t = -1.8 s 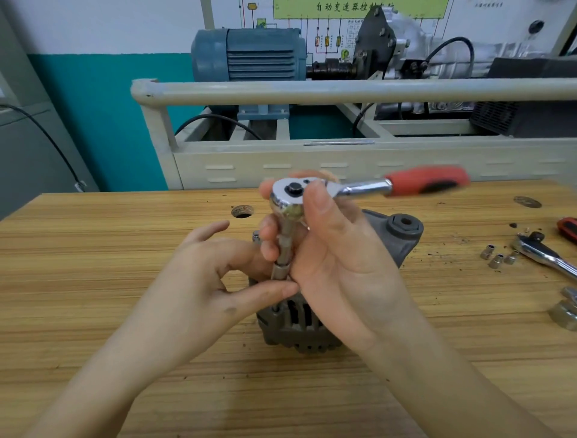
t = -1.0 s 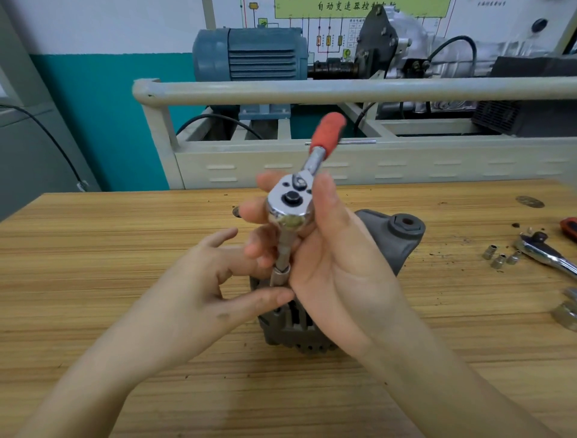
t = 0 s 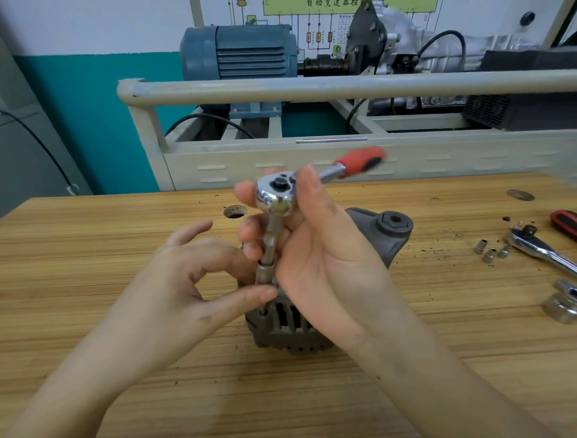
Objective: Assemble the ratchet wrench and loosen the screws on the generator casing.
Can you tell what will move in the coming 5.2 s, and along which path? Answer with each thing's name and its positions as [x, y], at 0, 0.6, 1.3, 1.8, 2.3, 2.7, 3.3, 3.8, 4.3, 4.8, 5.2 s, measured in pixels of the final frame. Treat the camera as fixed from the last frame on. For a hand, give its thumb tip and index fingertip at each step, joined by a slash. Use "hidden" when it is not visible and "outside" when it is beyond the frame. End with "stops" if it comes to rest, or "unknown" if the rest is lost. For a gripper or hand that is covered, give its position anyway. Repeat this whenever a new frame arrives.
red-handled ratchet wrench with extension and socket: [320, 175] [300, 170] [304, 171] [298, 169] [301, 171] [322, 185] [323, 176] [323, 187] [338, 202] [316, 173] [289, 175]
left hand: [281, 302]/[280, 282] [286, 298]/[291, 293] [284, 300]/[286, 277] [281, 298]/[287, 290] [281, 291]/[283, 283] [285, 301]/[281, 285] [282, 298]/[281, 279] [283, 295]/[279, 281] [277, 293]/[276, 281] [278, 293]/[281, 279] [275, 293]/[298, 262]
right hand: [299, 167]/[247, 178] [302, 167]/[249, 175] [291, 172]/[236, 181] [303, 162]/[244, 180] [307, 161]/[256, 173] [290, 175]/[241, 186] [302, 167]/[251, 181] [281, 177]/[235, 185] [297, 193]/[272, 180] [303, 167]/[245, 182] [292, 168]/[227, 184]

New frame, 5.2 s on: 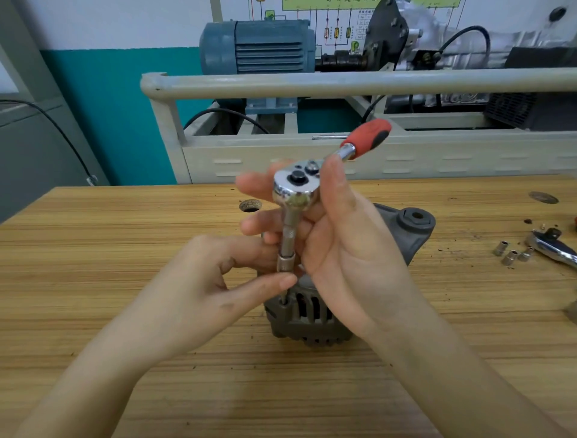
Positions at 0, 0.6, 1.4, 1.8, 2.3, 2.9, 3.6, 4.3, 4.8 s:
red-handled ratchet wrench with extension and socket: [325, 163] [325, 156] [369, 193] [342, 162] [325, 158] [335, 161] [347, 165] [365, 198] [350, 170]
left hand: [301, 281]/[322, 252] [305, 280]/[304, 274] [308, 285]/[306, 272] [308, 283]/[304, 269] [309, 286]/[318, 261] [310, 284]/[317, 265] [310, 287]/[309, 265] [308, 289]/[300, 257] [307, 293]/[295, 280]
right hand: [328, 156]/[264, 172] [337, 147]/[268, 164] [333, 197]/[301, 174] [311, 151]/[260, 177] [323, 153]/[263, 179] [334, 149]/[267, 173] [310, 161]/[271, 179] [314, 196]/[291, 176] [322, 167]/[269, 175]

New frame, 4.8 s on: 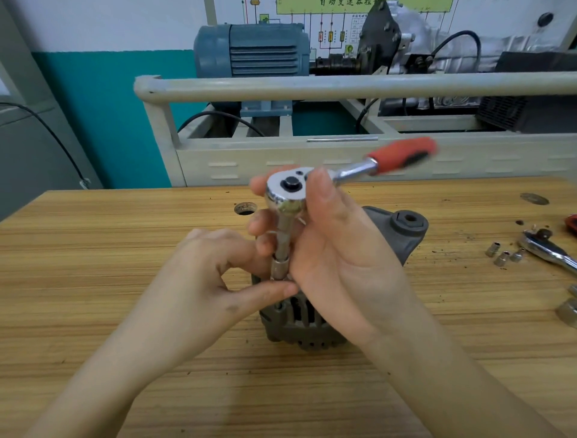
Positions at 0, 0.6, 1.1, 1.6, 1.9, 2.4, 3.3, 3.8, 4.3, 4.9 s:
red-handled ratchet wrench with extension and socket: [341, 175] [335, 172] [339, 179] [316, 158] [358, 195] [348, 181] [323, 160] [332, 166] [350, 178] [344, 169]
left hand: [300, 298]/[289, 284] [300, 301]/[294, 275] [299, 298]/[296, 273] [298, 291]/[290, 281] [305, 297]/[295, 287] [306, 291]/[302, 281] [294, 292]/[303, 274] [303, 291]/[306, 260] [305, 294]/[303, 265] [306, 294]/[304, 282]
right hand: [313, 173]/[260, 180] [317, 177]/[252, 189] [315, 191]/[255, 197] [322, 152]/[257, 172] [313, 191]/[269, 179] [311, 186]/[277, 167] [311, 159]/[251, 156] [302, 161]/[260, 158] [317, 175]/[286, 165] [311, 160]/[273, 166]

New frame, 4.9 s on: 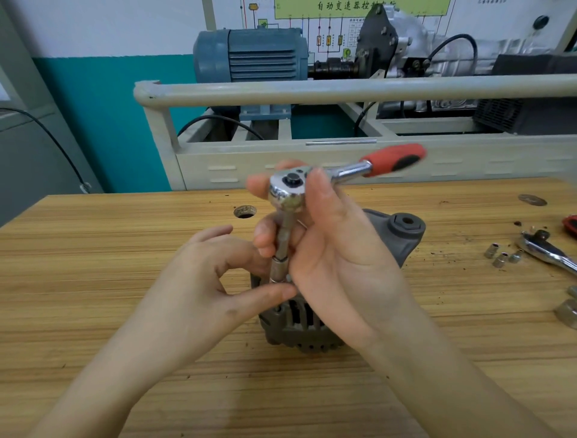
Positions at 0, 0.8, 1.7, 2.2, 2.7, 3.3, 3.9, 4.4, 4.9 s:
red-handled ratchet wrench with extension and socket: [339, 174] [323, 166] [354, 197] [364, 196] [354, 186] [361, 188] [311, 164] [329, 192] [349, 204]
left hand: [304, 297]/[302, 285] [299, 295]/[303, 281] [301, 302]/[297, 285] [305, 293]/[284, 287] [304, 299]/[292, 286] [303, 294]/[283, 287] [295, 290]/[306, 261] [297, 298]/[311, 270] [314, 311]/[297, 298]
right hand: [306, 166]/[270, 172] [324, 159]/[271, 168] [312, 199]/[286, 182] [321, 185]/[291, 175] [321, 185]/[275, 186] [325, 186]/[287, 186] [311, 167]/[240, 158] [291, 185]/[258, 169] [310, 202]/[290, 170]

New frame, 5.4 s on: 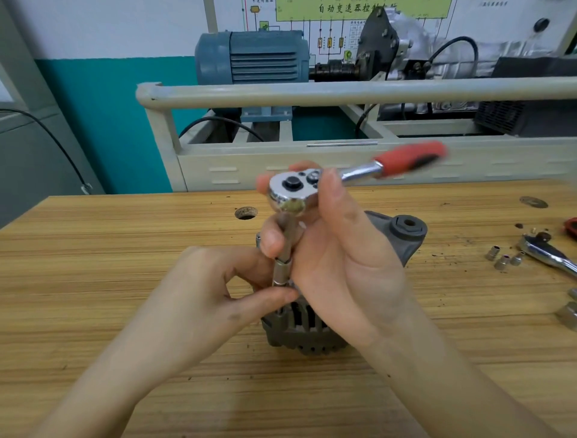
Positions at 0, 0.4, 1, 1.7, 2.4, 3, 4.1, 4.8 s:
red-handled ratchet wrench with extension and socket: [344, 175] [309, 164] [319, 165] [356, 185] [357, 192] [348, 174] [350, 180] [328, 163]
left hand: [303, 302]/[298, 297] [304, 304]/[297, 279] [302, 294]/[307, 276] [301, 297]/[293, 296] [303, 302]/[294, 288] [306, 296]/[305, 275] [307, 301]/[297, 291] [305, 298]/[315, 286]
right hand: [320, 171]/[279, 171] [330, 162]/[266, 176] [333, 155]/[276, 171] [331, 187]/[296, 175] [327, 191]/[291, 174] [325, 166]/[285, 168] [326, 173]/[275, 174] [337, 158]/[281, 170]

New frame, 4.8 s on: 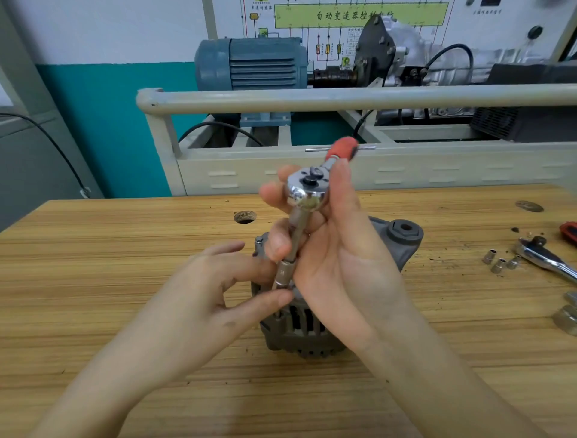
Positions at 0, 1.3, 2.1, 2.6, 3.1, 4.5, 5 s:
red-handled ratchet wrench with extension and socket: [325, 170] [322, 172] [356, 195] [363, 201] [351, 186] [320, 169] [337, 174]
left hand: [303, 301]/[313, 290] [301, 310]/[300, 281] [304, 304]/[286, 286] [302, 308]/[278, 300] [306, 310]/[278, 295] [300, 306]/[297, 294] [298, 310]/[298, 300]
right hand: [334, 165]/[279, 176] [325, 171]/[266, 181] [322, 189]/[280, 185] [328, 191]/[298, 178] [327, 183]/[279, 180] [335, 168]/[274, 169] [333, 170]/[278, 174]

